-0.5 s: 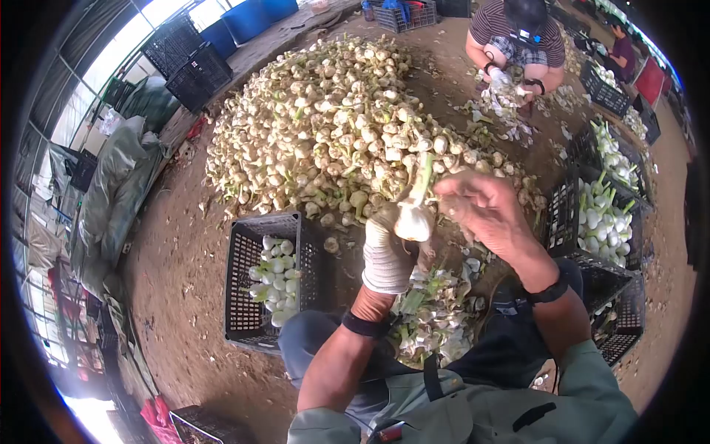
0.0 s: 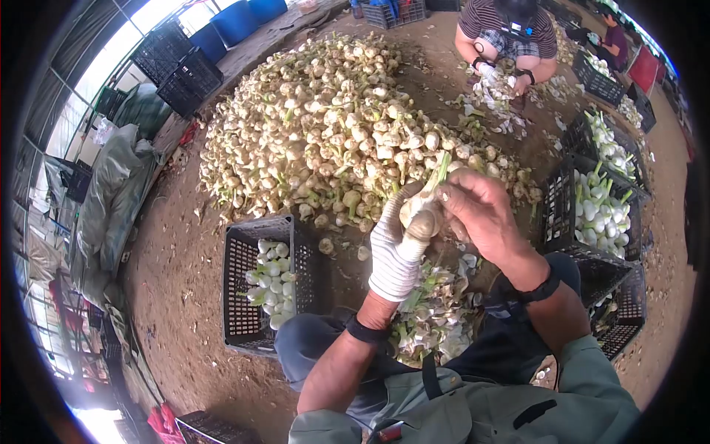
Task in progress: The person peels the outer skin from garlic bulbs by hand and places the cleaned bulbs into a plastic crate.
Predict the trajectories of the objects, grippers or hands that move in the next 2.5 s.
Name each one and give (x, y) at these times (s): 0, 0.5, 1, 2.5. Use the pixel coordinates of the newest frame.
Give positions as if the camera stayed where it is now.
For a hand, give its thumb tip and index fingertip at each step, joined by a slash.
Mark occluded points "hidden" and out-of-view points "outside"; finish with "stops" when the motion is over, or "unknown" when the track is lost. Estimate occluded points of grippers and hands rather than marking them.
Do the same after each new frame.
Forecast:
garlic bulb with green stem: (422, 210) (413, 228) (389, 220) (375, 226)
left hand: (428, 212)/(412, 184) (381, 213)/(418, 187) (370, 227)/(397, 186) (357, 214)/(376, 190)
right hand: (440, 188)/(438, 199) (430, 190)/(424, 201) (454, 179)/(459, 186) (427, 208)/(431, 203)

